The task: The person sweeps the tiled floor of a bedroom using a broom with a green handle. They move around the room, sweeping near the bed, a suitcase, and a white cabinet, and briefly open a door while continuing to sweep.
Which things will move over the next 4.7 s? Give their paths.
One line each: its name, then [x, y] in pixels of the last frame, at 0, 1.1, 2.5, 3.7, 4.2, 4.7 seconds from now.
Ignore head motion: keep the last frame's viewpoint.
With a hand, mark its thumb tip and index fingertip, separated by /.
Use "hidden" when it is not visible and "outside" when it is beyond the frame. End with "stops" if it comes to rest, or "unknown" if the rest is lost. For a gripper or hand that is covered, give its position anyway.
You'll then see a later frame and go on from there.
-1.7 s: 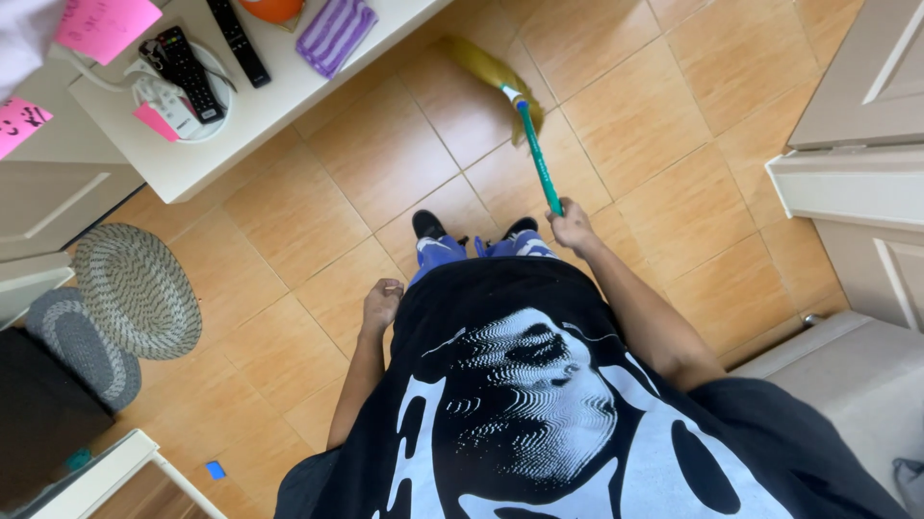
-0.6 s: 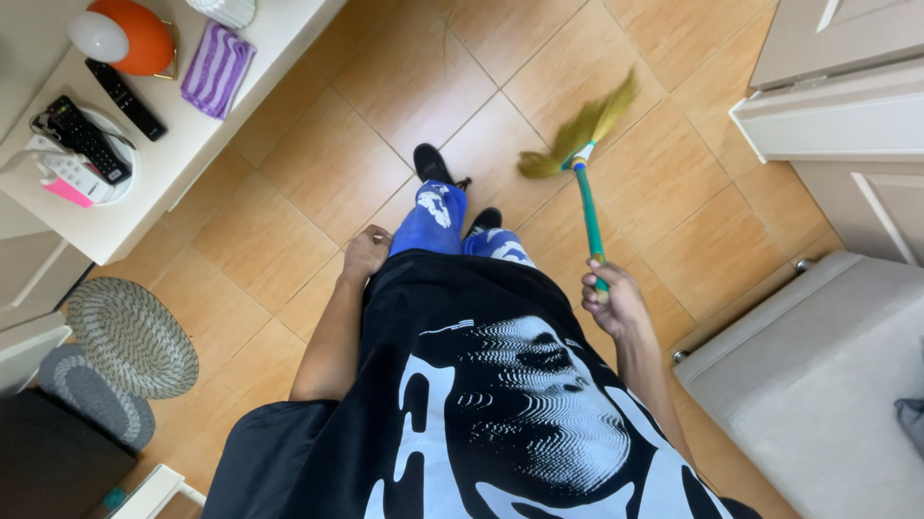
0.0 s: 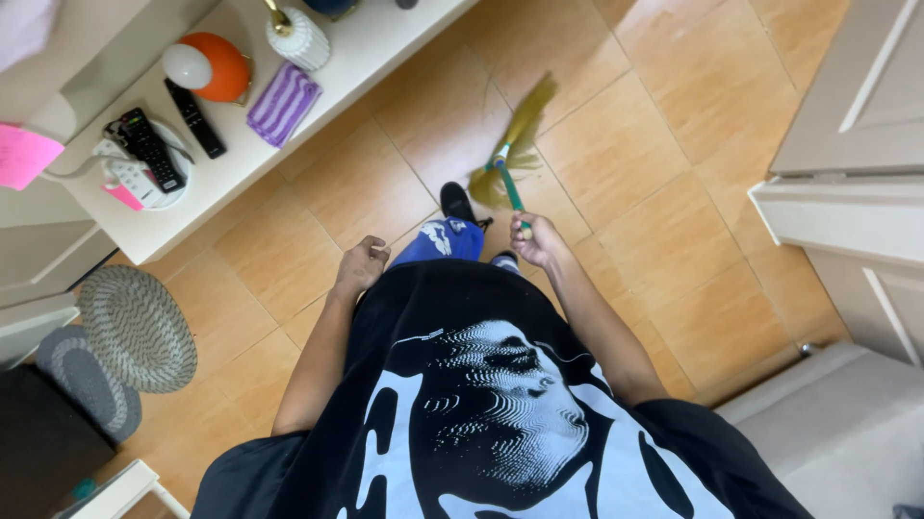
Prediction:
straw broom with green handle: [502, 167] [559, 218] [598, 254] [742, 158] [773, 142] [814, 116]
left hand: [388, 249]/[381, 243] [422, 271]/[416, 263] [430, 270]/[428, 262] [532, 175]/[527, 171] [597, 141]/[596, 138] [735, 194]/[721, 200]
right hand: [518, 213]/[518, 216] [561, 276]/[558, 279] [605, 331]/[590, 325] [707, 251]/[692, 241] [729, 216]/[711, 214] [744, 195]/[736, 190]

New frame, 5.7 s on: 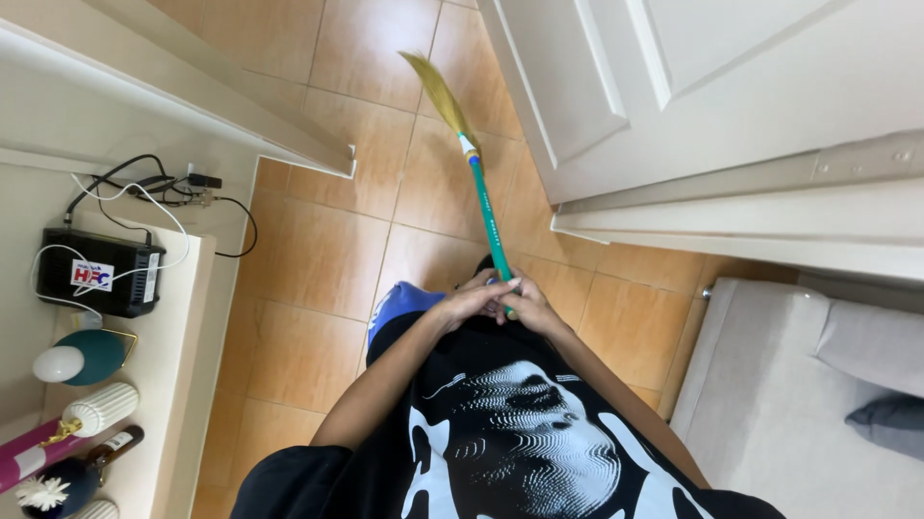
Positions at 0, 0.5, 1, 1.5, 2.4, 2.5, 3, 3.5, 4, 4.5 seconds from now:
straw broom with green handle: [475, 164] [472, 132] [408, 0] outside outside outside outside outside outside outside
left hand: [513, 282]/[510, 280] [522, 216]/[519, 230] [449, 87]/[463, 90] [417, 50]/[411, 37] outside outside outside outside outside outside
right hand: [497, 295]/[492, 276] [504, 236]/[498, 233] [462, 69]/[448, 72] outside outside outside outside outside outside outside

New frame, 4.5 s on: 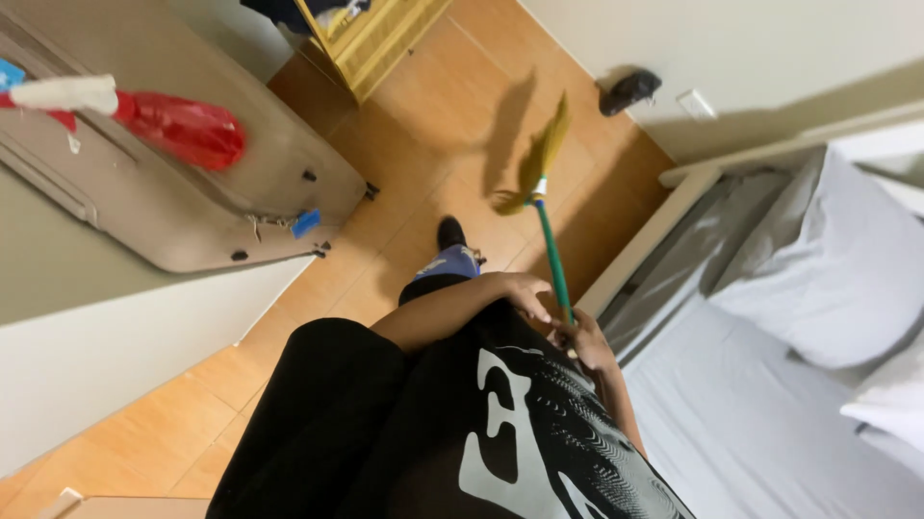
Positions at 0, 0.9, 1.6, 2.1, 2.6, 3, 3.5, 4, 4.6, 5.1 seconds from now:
straw broom with green handle: [541, 209] [558, 16] [541, 103] [609, 36] outside outside outside [558, 84] [557, 137] [577, 117]
left hand: [549, 326]/[552, 314] [542, 177]/[523, 175] [644, 191]/[622, 195] [671, 179]/[648, 182] [659, 98]/[640, 101] [662, 91]/[640, 101] [662, 96]/[643, 111] [646, 113]/[629, 124] [636, 130]/[620, 143] [638, 145]/[620, 153]
right hand: [556, 318]/[554, 318] [617, 83]/[618, 81] [610, 94]/[602, 90] [701, 62]/[700, 62] outside outside outside [594, 58]/[595, 54] [601, 22]/[600, 40] [621, 48]/[624, 41]

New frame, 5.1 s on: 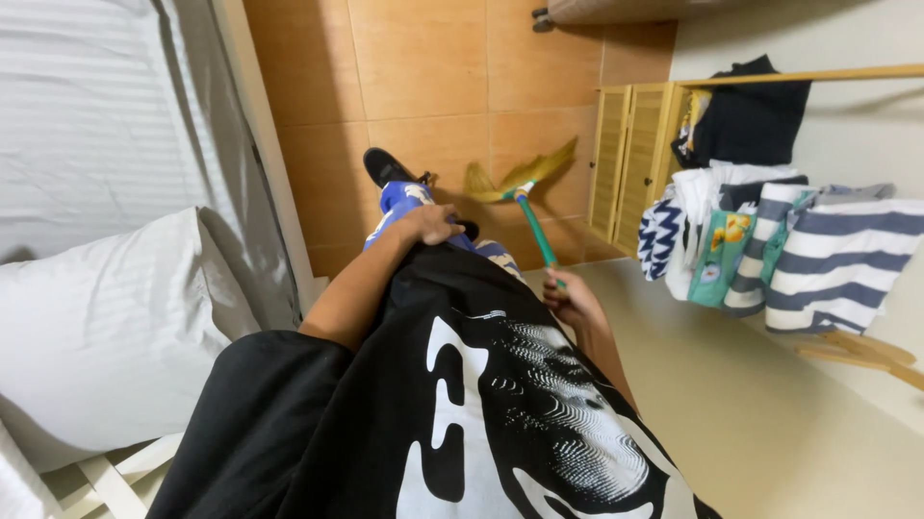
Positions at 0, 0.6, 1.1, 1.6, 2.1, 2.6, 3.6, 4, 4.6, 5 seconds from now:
straw broom with green handle: [523, 200] outside [368, 54] outside outside outside outside outside outside outside
left hand: [462, 229]/[457, 215] [414, 207]/[412, 199] [413, 194]/[412, 184] [395, 157]/[389, 149] [394, 147]/[383, 143] [394, 116]/[382, 117] [363, 10]/[351, 8] outside outside outside
right hand: [549, 268]/[550, 274] [493, 123]/[488, 115] [491, 189]/[489, 167] [476, 91]/[465, 57] outside outside outside outside outside outside

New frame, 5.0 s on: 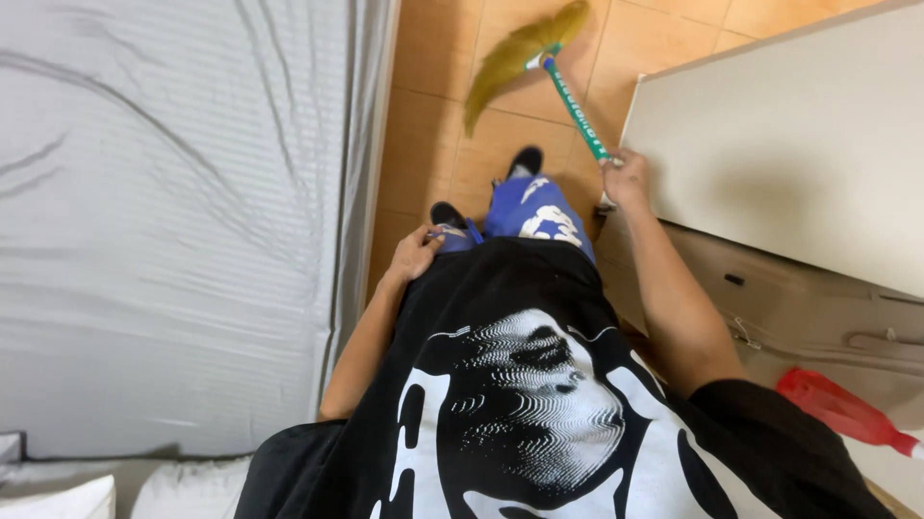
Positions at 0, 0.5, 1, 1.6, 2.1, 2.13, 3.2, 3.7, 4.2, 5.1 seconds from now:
straw broom with green handle: [550, 68] [493, 55] [606, 21] outside outside outside outside outside outside outside
left hand: [442, 238]/[438, 230] [464, 196]/[456, 191] [478, 156]/[468, 153] [564, 27]/[553, 20] outside outside outside outside outside outside
right hand: [604, 161]/[609, 151] [594, 155]/[591, 159] [630, 90]/[630, 90] [706, 36]/[704, 39] outside outside outside outside outside outside

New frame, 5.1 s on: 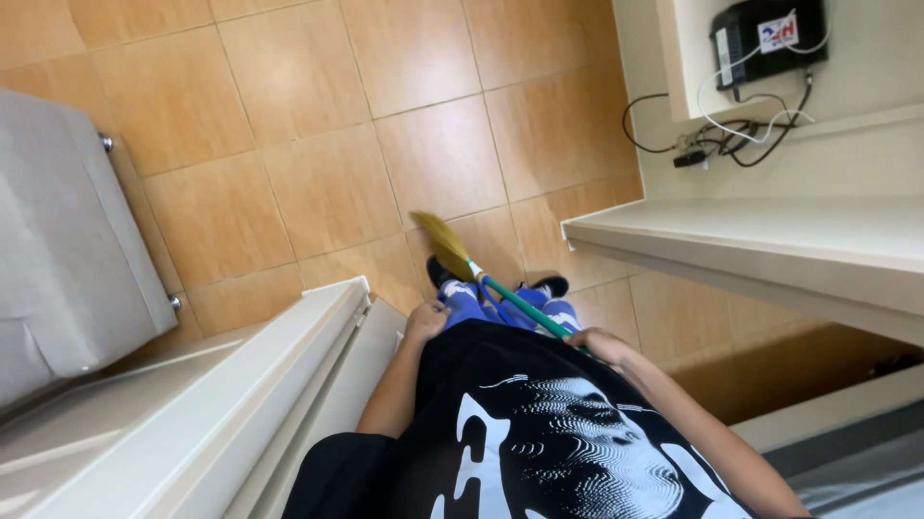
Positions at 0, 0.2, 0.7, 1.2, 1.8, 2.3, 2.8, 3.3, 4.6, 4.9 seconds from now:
straw broom with green handle: [487, 280] [499, 254] [557, 190] [491, 247] [559, 161] [611, 130] [530, 103] outside outside [545, 24]
left hand: [451, 309]/[442, 306] [444, 310]/[438, 308] [426, 324]/[421, 320] [434, 309]/[430, 307] [431, 318]/[424, 312] [464, 270]/[457, 268] [455, 223]/[451, 226] [441, 144]/[436, 144] [543, 74]/[539, 83] [539, 84]/[534, 84]
right hand: [566, 339]/[565, 348] [541, 311]/[547, 321] [546, 277]/[549, 286] [555, 311]/[549, 314] [565, 243]/[567, 244] [642, 212]/[641, 215] [615, 199]/[604, 200] [501, 88]/[507, 87] [547, 50]/[549, 52] [564, 64]/[567, 65]

